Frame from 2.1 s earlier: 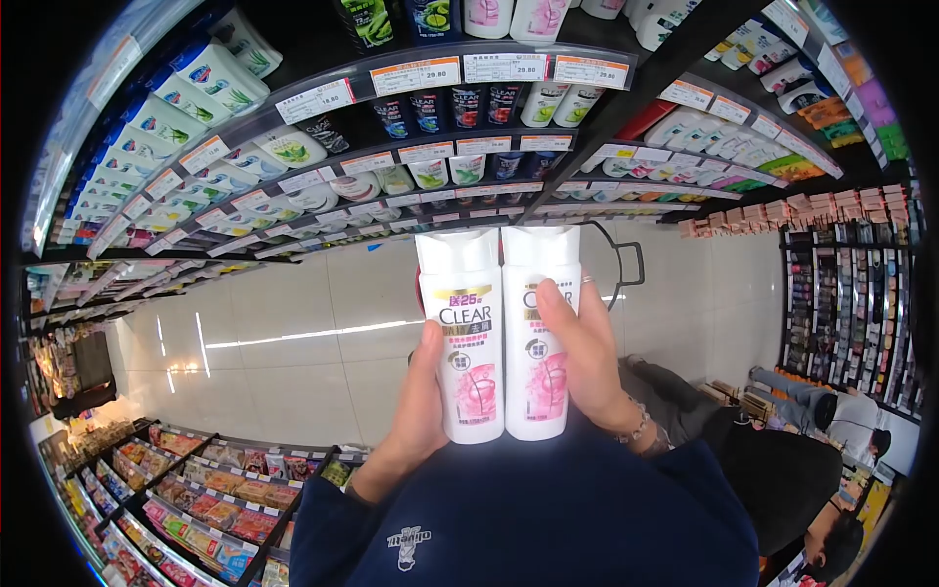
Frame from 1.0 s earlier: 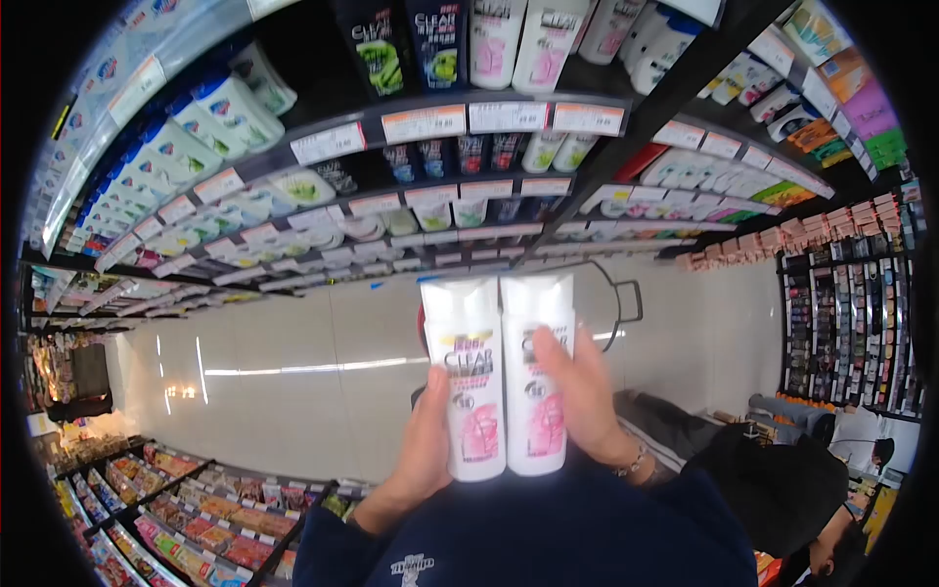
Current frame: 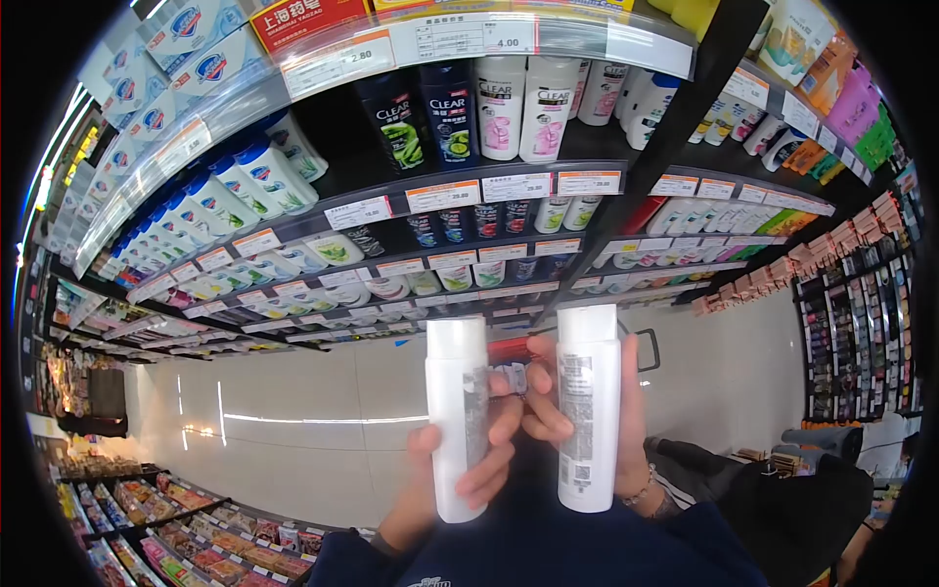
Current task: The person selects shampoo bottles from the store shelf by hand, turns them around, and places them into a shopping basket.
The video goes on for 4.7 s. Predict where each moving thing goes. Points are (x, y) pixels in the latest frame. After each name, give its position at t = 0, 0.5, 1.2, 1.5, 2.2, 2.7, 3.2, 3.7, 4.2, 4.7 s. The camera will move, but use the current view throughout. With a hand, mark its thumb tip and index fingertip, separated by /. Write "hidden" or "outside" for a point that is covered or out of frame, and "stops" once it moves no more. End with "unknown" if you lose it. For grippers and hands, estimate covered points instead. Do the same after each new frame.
white and pink Clear shampoo bottle with yellow promo band: (458, 418) (453, 415) (487, 435) (486, 438) (480, 436) (473, 439) (470, 425) (462, 427) (459, 430) (470, 396)
white and pink Clear shampoo bottle: (588, 408) (598, 400) (596, 424) (593, 427) (584, 423) (580, 426) (566, 415) (560, 416) (561, 421) (555, 382)
left hand: (416, 416)/(503, 385) (406, 404)/(509, 379) (424, 441)/(516, 361) (417, 425)/(529, 401) (413, 429)/(516, 378) (410, 429)/(512, 376) (414, 403)/(495, 375) (406, 406)/(486, 369) (407, 410)/(492, 369) (457, 388)/(480, 363)
right hand: (632, 335)/(534, 344) (639, 326)/(537, 338) (660, 349)/(531, 343) (653, 352)/(525, 353) (643, 346)/(521, 343) (639, 349)/(519, 369) (605, 335)/(505, 341) (601, 336)/(498, 340) (611, 344)/(502, 350) (581, 338)/(552, 327)

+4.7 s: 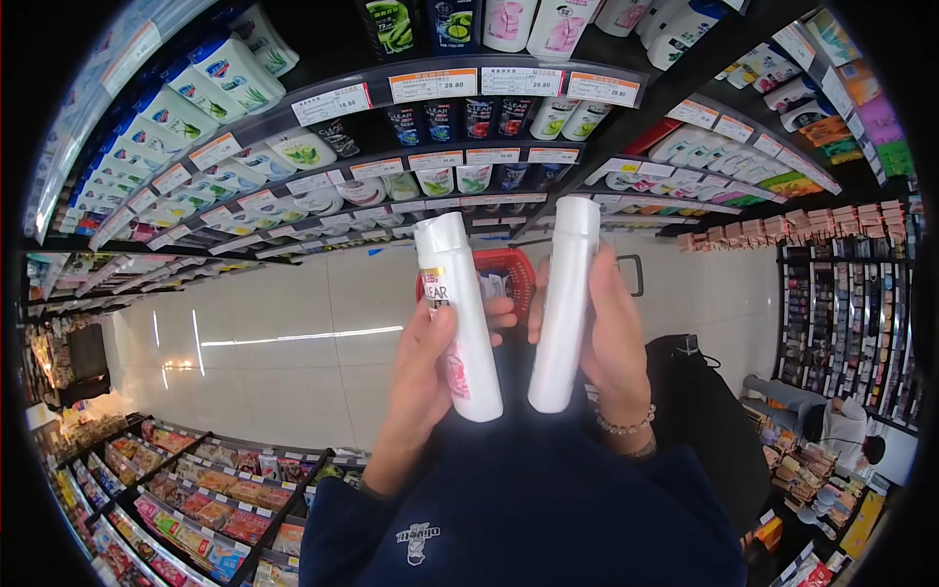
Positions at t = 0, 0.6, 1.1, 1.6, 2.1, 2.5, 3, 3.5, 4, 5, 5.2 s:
white and pink Clear shampoo bottle with yellow promo band: (459, 316) (456, 324) (455, 329) (452, 325) (428, 321) (420, 319) (458, 306) (491, 294) (500, 288) (491, 295) (491, 295)
white and pink Clear shampoo bottle: (563, 304) (526, 327) (525, 320) (518, 318) (465, 295) (438, 321) (467, 311) (499, 297) (504, 289) stops
left hand: (444, 305)/(470, 275) (472, 317)/(460, 294) (479, 324)/(461, 292) (471, 319)/(460, 289) (461, 335)/(452, 302) (427, 322)/(437, 305) (468, 308)/(466, 306) (503, 293)/(490, 287) (499, 295)/(485, 289) (458, 337)/(457, 325) (453, 333)/(452, 322)
right hand: (600, 254)/(561, 238) (518, 294)/(524, 243) (515, 290)/(534, 238) (508, 287)/(522, 239) (453, 302)/(488, 240) (452, 314)/(464, 287) (501, 377)/(518, 377) (512, 361)/(530, 357) (513, 363)/(529, 359) (375, 374)/(404, 366) (368, 369)/(400, 365)

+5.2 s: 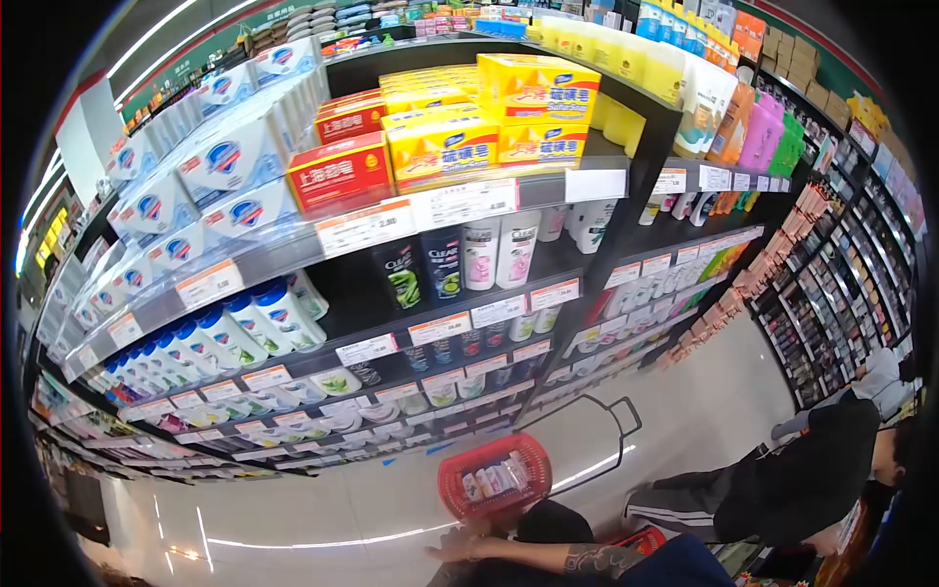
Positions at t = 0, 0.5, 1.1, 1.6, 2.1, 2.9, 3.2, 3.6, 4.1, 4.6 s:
white and pink Clear shampoo bottle: (516, 249) (516, 249) (516, 249) (516, 247) (506, 257) (533, 321) (587, 390) (570, 474) (552, 507) (555, 498)
white and pink Clear shampoo bottle: (480, 254) (480, 254) (480, 254) (480, 254) (471, 256) (487, 283) (496, 380) (512, 498) (512, 529) (506, 516)
left hand: (488, 513)/(484, 505) (489, 515)/(483, 508) (462, 496)/(456, 486) (502, 386)/(493, 361) (523, 288)/(484, 249) (533, 308)/(493, 267) (562, 378)/(529, 347) (541, 494)/(517, 472) (534, 520)/(514, 504) (534, 509)/(519, 496)
right hand: (425, 552)/(450, 546) (415, 569)/(435, 556) (534, 260)/(560, 229) (512, 249)/(517, 222) (519, 274)/(500, 240) (550, 334)/(535, 300) (608, 422)/(591, 386) (565, 425)/(546, 434) (548, 485)/(533, 479) (554, 466)/(530, 473)

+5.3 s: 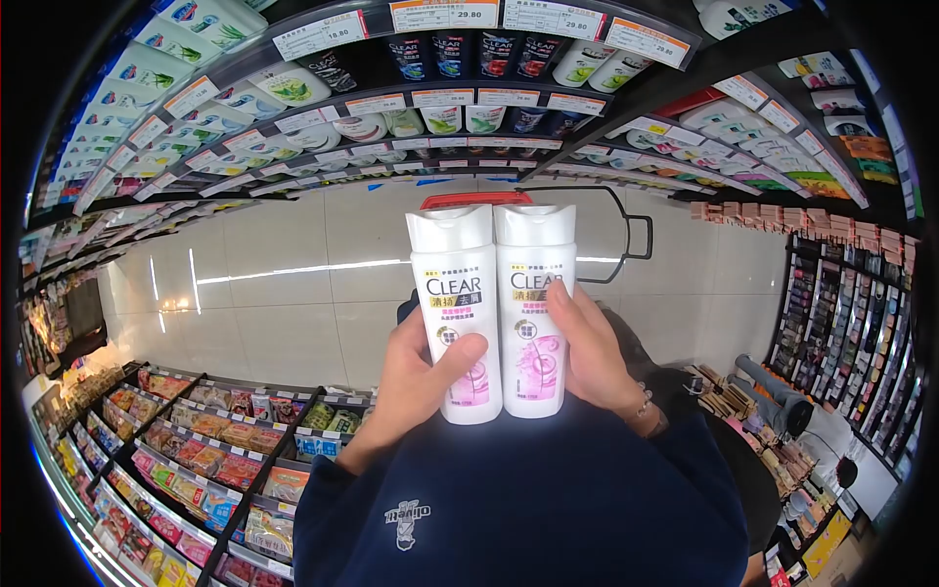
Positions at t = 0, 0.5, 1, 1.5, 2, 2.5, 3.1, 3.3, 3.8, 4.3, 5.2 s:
white and pink Clear shampoo bottle: (534, 311) (541, 312) (552, 311) (559, 310) (559, 309) (572, 288) (602, 344) (600, 344) (580, 316) (581, 302) (678, 277)
white and pink Clear shampoo bottle: (459, 314) (463, 316) (475, 312) (480, 312) (478, 310) (457, 307) (460, 365) (469, 366) (462, 326) (462, 317) (302, 287)
left hand: (480, 339)/(476, 303) (487, 343)/(479, 305) (459, 326)/(480, 297) (417, 302)/(484, 303) (421, 297)/(486, 290) (420, 275)/(489, 280) (356, 341)/(518, 392) (377, 351)/(531, 393) (381, 265)/(514, 289) (379, 299)/(502, 320) (258, 266)/(287, 254)
right hand: (551, 284)/(511, 273) (563, 283)/(514, 269) (589, 272)/(528, 264) (598, 273)/(536, 259) (596, 274)/(539, 255) (623, 254)/(557, 241) (636, 266)/(548, 326) (622, 270)/(542, 328) (588, 252)/(531, 264) (627, 232)/(544, 261) (726, 251)/(685, 238)

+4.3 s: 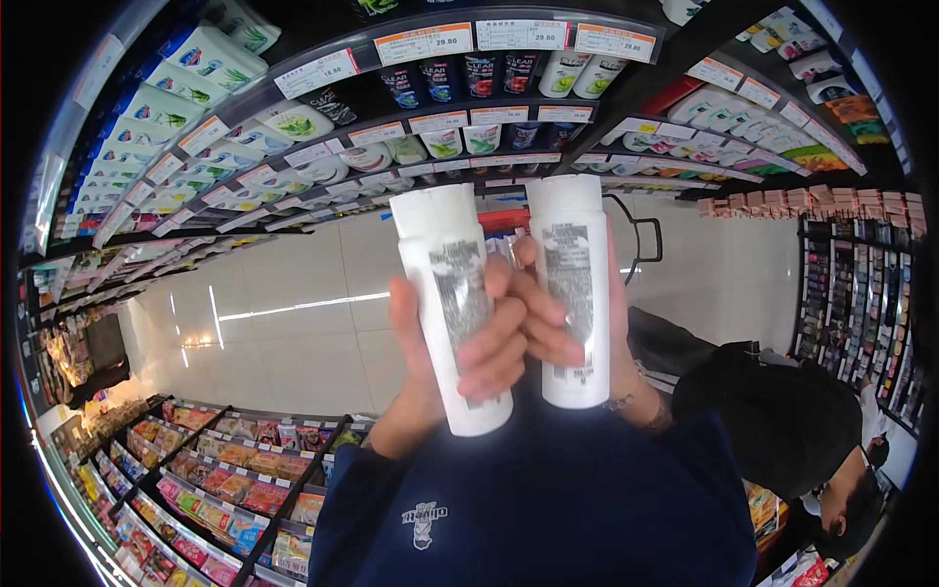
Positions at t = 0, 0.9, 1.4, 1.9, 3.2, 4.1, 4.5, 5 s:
white and pink Clear shampoo bottle: (571, 291) (674, 264) (642, 245) (556, 270) (552, 295) stops
white and pink Clear shampoo bottle: (453, 308) (317, 304) (349, 295) (449, 273) (476, 307) stops
left hand: (379, 296)/(489, 307) (276, 286)/(303, 274) (317, 273)/(355, 264) (417, 246)/(469, 243) (502, 325)/(480, 276) (505, 323)/(479, 269) stops
right hand: (610, 222)/(528, 254) (719, 232)/(674, 223) (664, 215)/(641, 215) (593, 222)/(536, 237) (544, 288)/(554, 244) (552, 292)/(567, 240) stops

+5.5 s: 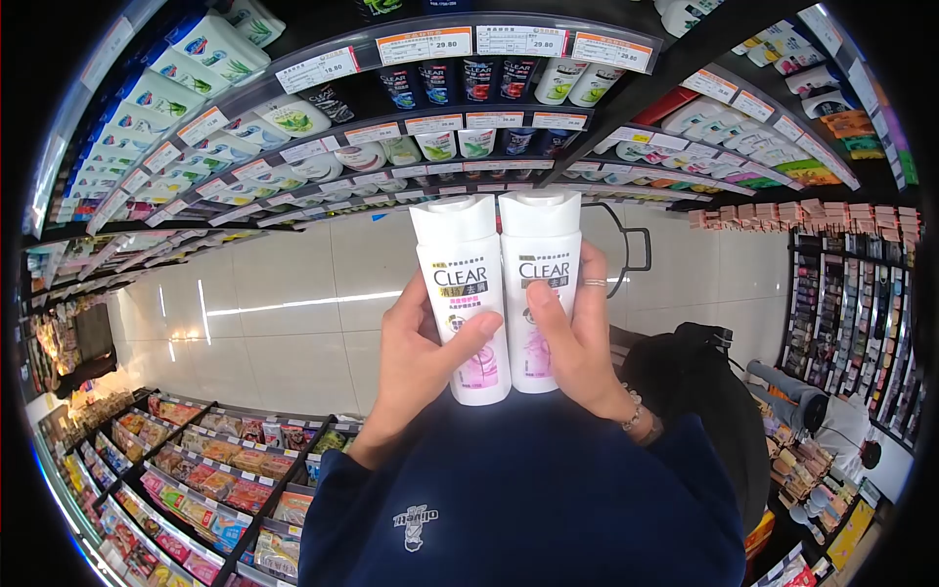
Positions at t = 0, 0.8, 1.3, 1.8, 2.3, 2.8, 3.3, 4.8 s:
white and pink Clear shampoo bottle: (540, 291) (572, 300) (537, 287) (540, 278) (547, 289) (567, 266) (561, 268) (505, 302)
white and pink Clear shampoo bottle: (464, 299) (416, 332) (454, 288) (455, 300) (455, 315) (446, 365) (435, 373) (460, 304)
left hand: (495, 321)/(470, 266) (335, 323)/(472, 287) (428, 261)/(472, 252) (502, 324)/(468, 267) (487, 318)/(459, 274) (475, 415)/(484, 349) (469, 415)/(477, 363) (491, 303)/(479, 277)
right hand: (537, 288)/(550, 239) (597, 240)/(500, 267) (565, 241)/(498, 266) (519, 319)/(542, 249) (513, 328)/(550, 256) (551, 259)/(545, 227) (540, 271)/(520, 247) (501, 291)/(504, 269)

